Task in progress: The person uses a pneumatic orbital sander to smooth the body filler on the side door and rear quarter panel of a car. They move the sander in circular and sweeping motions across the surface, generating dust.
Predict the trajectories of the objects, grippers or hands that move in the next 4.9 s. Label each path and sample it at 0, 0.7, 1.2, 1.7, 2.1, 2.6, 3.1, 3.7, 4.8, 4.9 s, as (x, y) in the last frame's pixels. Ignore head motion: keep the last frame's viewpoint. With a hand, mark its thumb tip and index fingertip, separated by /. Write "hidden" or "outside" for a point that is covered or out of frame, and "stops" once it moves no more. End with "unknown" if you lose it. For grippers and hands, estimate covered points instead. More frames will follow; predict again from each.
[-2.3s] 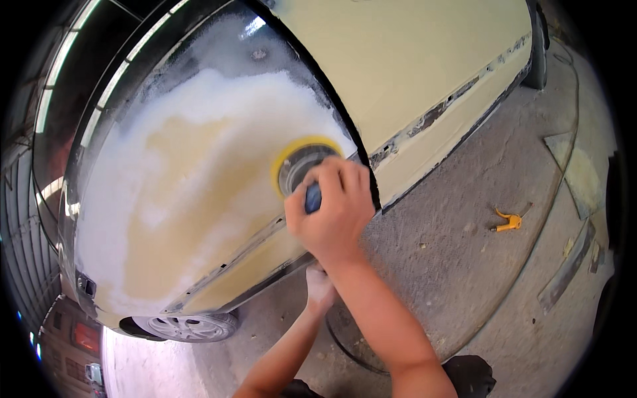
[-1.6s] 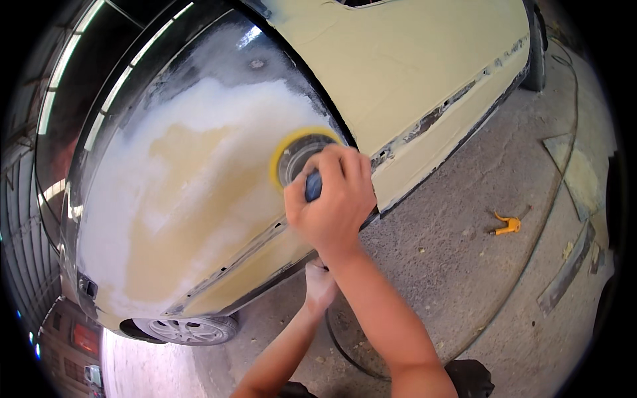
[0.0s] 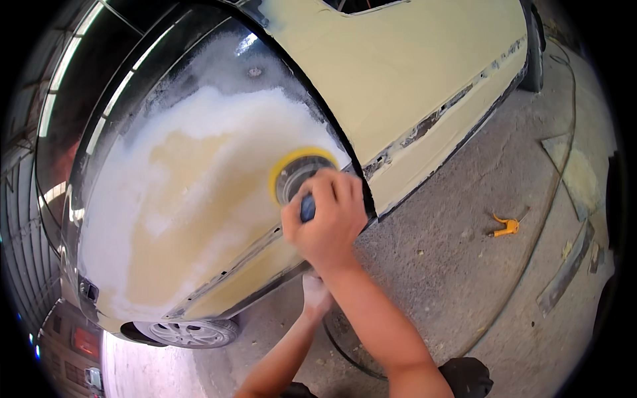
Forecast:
pneumatic orbital sander with yellow pad: (304, 184) (301, 186) (302, 170) (314, 172) (306, 174) (313, 163) (302, 170) (304, 184) (301, 205) (313, 183)
left hand: (345, 271)/(342, 269) (340, 269)/(339, 270) (339, 266)/(337, 265) (339, 267)/(340, 268) (338, 267)/(338, 266) (338, 263)/(337, 266) (342, 264)/(341, 265) (338, 273)/(334, 270) (334, 275)/(329, 283) (334, 269)/(331, 279)
right hand: (304, 194)/(307, 189) (304, 196)/(309, 191) (303, 185)/(307, 177) (312, 188)/(319, 182) (309, 187)/(316, 182) (315, 178)/(321, 174) (303, 183)/(309, 178) (303, 197)/(308, 192) (305, 213)/(309, 209) (314, 196)/(319, 191)

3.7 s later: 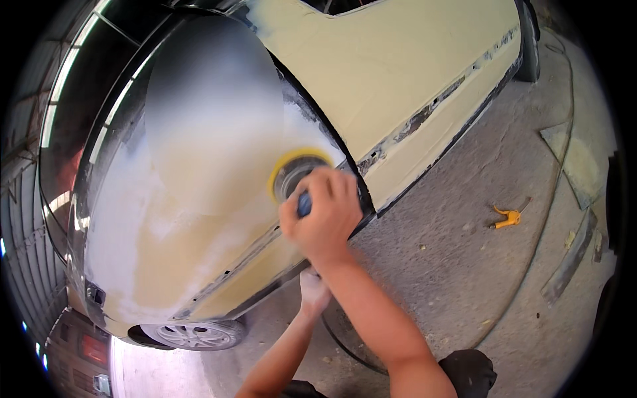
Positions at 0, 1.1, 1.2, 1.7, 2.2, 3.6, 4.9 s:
pneumatic orbital sander with yellow pad: (301, 183) (298, 204) (310, 182) (307, 185) (313, 180) (299, 199) (291, 191)
left hand: (339, 270)/(335, 268) (334, 272)/(330, 280) (335, 266)/(332, 276) (334, 268)/(333, 272) (335, 265)/(332, 276) (330, 277)/(325, 281) (325, 272)/(324, 278)
right hand: (298, 196)/(303, 191) (301, 211)/(305, 207) (309, 194)/(314, 189) (305, 198)/(309, 192) (312, 194)/(317, 189) (298, 209)/(305, 203) (289, 203)/(292, 196)

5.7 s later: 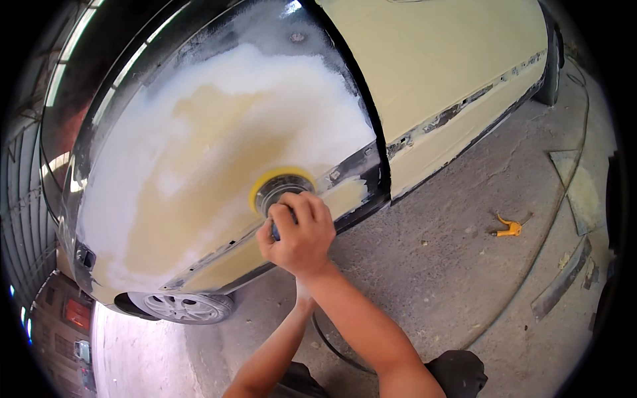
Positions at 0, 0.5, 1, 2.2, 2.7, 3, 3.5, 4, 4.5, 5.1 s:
pneumatic orbital sander with yellow pad: (282, 197) (293, 189) (325, 174) (289, 186) (292, 187) (285, 188) (310, 180) (311, 173) (322, 175) (299, 189)
right hand: (281, 211)/(282, 206) (293, 202)/(297, 195) (329, 182)/(337, 176) (280, 202)/(286, 198) (275, 205)/(276, 203) (273, 204)/(273, 199) (302, 195)/(307, 187) (303, 188)/(308, 183) (315, 189)/(319, 183) (290, 206)/(295, 199)

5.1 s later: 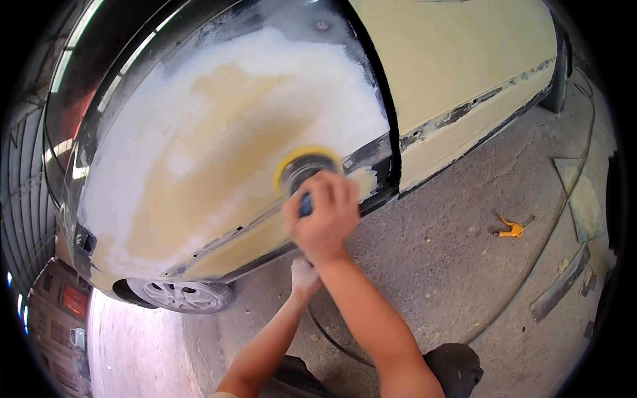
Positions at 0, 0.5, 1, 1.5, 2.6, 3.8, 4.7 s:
pneumatic orbital sander with yellow pad: (308, 178) (292, 187) (309, 183) (258, 226) (250, 253) (256, 245) (223, 251)
black air hose: (333, 342) (332, 341) (328, 344) (311, 349) (268, 336) (284, 336) (333, 350)
left hand: (329, 255)/(321, 261) (329, 261)/(323, 258) (323, 258)/(318, 265) (301, 289)/(299, 289) (271, 293)/(270, 292) (291, 295)/(289, 284) (288, 292)/(286, 282)
right hand: (301, 192)/(306, 185) (290, 201)/(292, 197) (301, 198)/(304, 191) (222, 252)/(214, 249) (215, 264)/(211, 267) (213, 263)/(207, 265) (208, 271)/(204, 273)

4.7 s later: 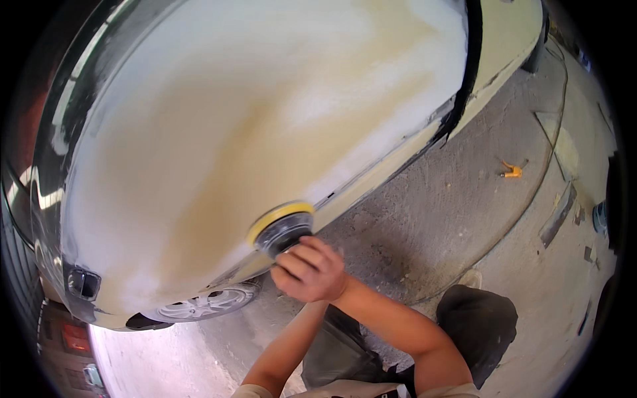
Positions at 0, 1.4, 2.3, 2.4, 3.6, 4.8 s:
pneumatic orbital sander with yellow pad: (285, 231) (381, 144) (386, 136) (398, 127) (421, 117) (391, 137)
black air hose: (423, 299) (381, 289) (387, 283) (387, 283) (395, 275) (401, 265)
left hand: (359, 257)/(350, 248) (388, 219)/(382, 214) (389, 211)/(383, 220) (390, 208)/(385, 217) (397, 199)/(391, 207) (398, 196)/(400, 202)
right hand: (290, 260)/(291, 263) (397, 159)/(405, 157) (410, 144)/(416, 140) (418, 138)/(424, 135) (441, 125)/(449, 122) (422, 142)/(429, 136)

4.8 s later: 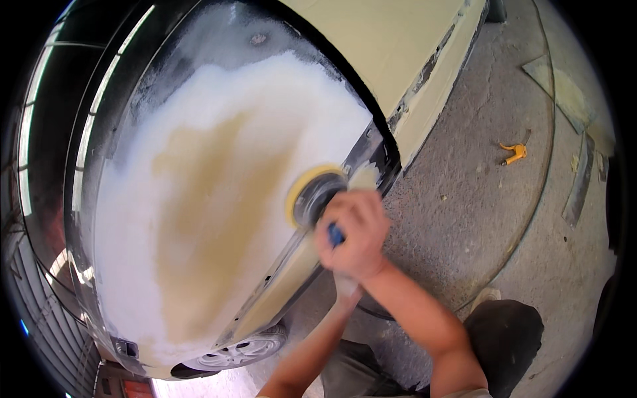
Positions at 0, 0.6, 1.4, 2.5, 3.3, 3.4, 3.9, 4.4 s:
pneumatic orbital sander with yellow pad: (320, 203) (318, 212) (359, 142) (334, 165) (316, 207) (287, 245) (285, 246) (292, 234)
black air hose: (374, 314) (375, 318) (387, 308) (388, 311) (371, 315) (436, 315) (431, 323) (363, 338)
left hand: (361, 247)/(367, 251) (359, 253)/(359, 241) (376, 232)/(378, 237) (373, 238)/(375, 243) (359, 265)/(360, 268) (352, 277)/(353, 276) (348, 289)/(343, 280) (351, 299)/(340, 289)
right hand: (328, 214)/(329, 210) (330, 221)/(331, 219) (367, 156)/(371, 150) (348, 171)/(352, 163) (319, 229)/(320, 221) (291, 270)/(289, 266) (278, 274)/(276, 274) (278, 268)/(274, 269)

